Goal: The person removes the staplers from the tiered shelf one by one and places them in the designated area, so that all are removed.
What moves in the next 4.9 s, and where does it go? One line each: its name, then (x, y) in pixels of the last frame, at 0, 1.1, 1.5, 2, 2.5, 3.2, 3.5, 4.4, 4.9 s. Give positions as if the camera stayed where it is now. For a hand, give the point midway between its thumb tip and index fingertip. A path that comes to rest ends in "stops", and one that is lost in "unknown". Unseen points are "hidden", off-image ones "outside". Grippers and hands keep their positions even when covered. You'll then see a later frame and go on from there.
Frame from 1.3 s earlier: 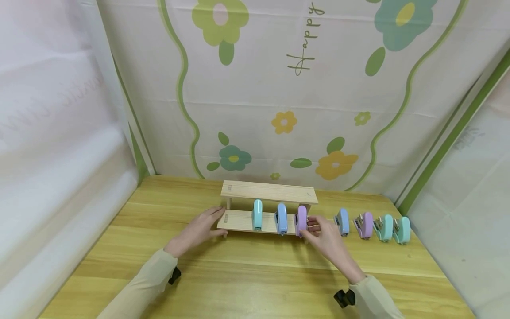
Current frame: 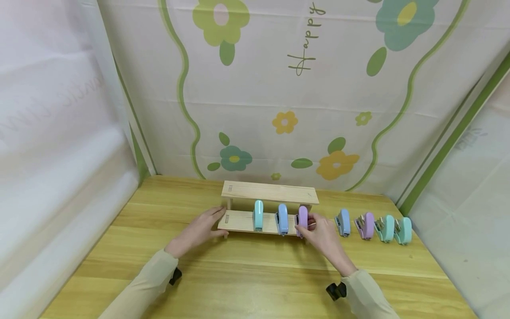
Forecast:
purple stapler: (302, 221) (305, 222) (312, 224) (323, 227) (334, 232) (345, 240) (349, 244) (355, 253) (354, 254)
right hand: (302, 226) (307, 226) (315, 228) (326, 230) (336, 237) (347, 245) (352, 247) (358, 257) (358, 258)

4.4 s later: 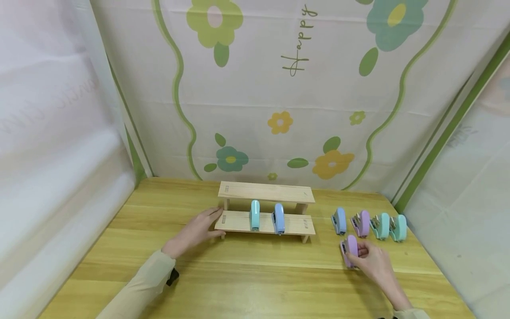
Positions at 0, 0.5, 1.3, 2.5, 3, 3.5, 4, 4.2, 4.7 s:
right hand: (354, 255) (354, 256) (354, 255) (353, 255) (359, 244) (350, 237) (332, 231) (325, 229) (309, 226)

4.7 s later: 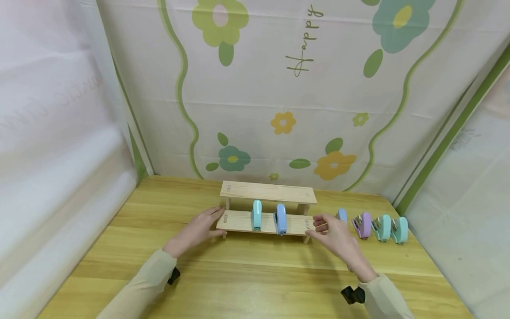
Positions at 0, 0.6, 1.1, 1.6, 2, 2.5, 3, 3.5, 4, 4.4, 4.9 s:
blue stapler: (280, 219) (280, 219) (280, 219) (280, 218) (281, 218) (280, 218) (280, 219) (283, 219) (294, 218) (303, 221) (313, 223)
right hand: (311, 227) (297, 226) (287, 224) (281, 222) (278, 222) (279, 222) (279, 221) (283, 222) (294, 222) (303, 223) (314, 224)

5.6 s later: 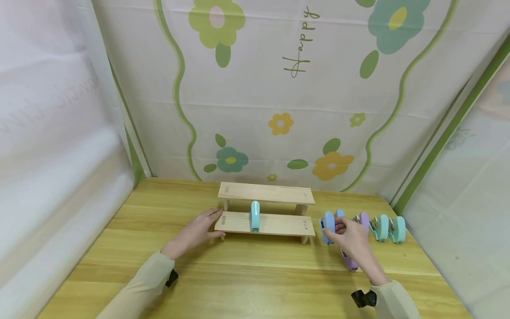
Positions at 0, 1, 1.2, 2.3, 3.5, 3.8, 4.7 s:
blue stapler: (328, 228) (354, 234) (358, 236) (374, 247) (376, 255) stops
right hand: (329, 231) (357, 237) (361, 238) (377, 248) (379, 255) stops

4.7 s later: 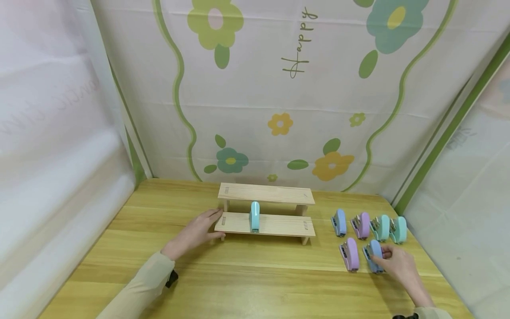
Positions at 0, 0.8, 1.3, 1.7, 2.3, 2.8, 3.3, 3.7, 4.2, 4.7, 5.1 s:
right hand: (379, 257) (379, 257) (379, 258) (379, 256) (378, 240) (356, 234) (333, 228) (316, 223) (297, 223) (281, 223) (270, 224)

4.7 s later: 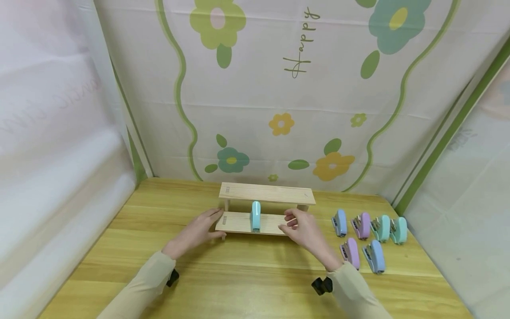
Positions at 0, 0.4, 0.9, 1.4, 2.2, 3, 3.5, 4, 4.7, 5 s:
mint green stapler: (256, 216) (256, 216) (256, 216) (256, 216) (256, 215) (256, 217) (259, 217) (268, 217) (290, 220) (298, 222)
right hand: (282, 223) (271, 224) (261, 222) (255, 221) (254, 221) (254, 221) (257, 222) (268, 222) (290, 225) (299, 226)

